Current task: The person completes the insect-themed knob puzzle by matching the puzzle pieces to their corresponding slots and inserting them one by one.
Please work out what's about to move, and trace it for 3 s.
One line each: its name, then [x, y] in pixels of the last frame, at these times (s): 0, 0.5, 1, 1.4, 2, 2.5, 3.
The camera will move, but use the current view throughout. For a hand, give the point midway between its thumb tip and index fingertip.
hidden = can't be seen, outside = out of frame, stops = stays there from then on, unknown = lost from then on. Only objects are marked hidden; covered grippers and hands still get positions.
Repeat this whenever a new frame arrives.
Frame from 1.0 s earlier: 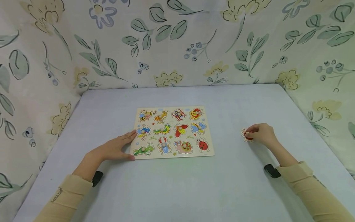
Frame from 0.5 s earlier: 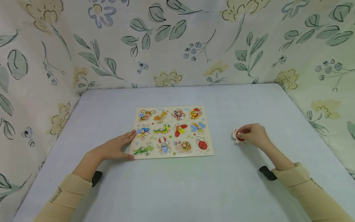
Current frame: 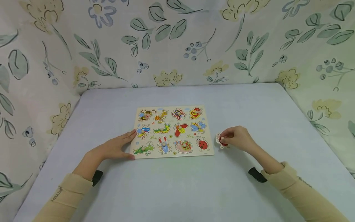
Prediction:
red ladybug puzzle piece: [222, 141] [212, 142] [206, 144] [204, 144] [203, 144] [202, 144] hidden
right hand: [222, 140] [210, 142] [206, 143] [203, 144] stops

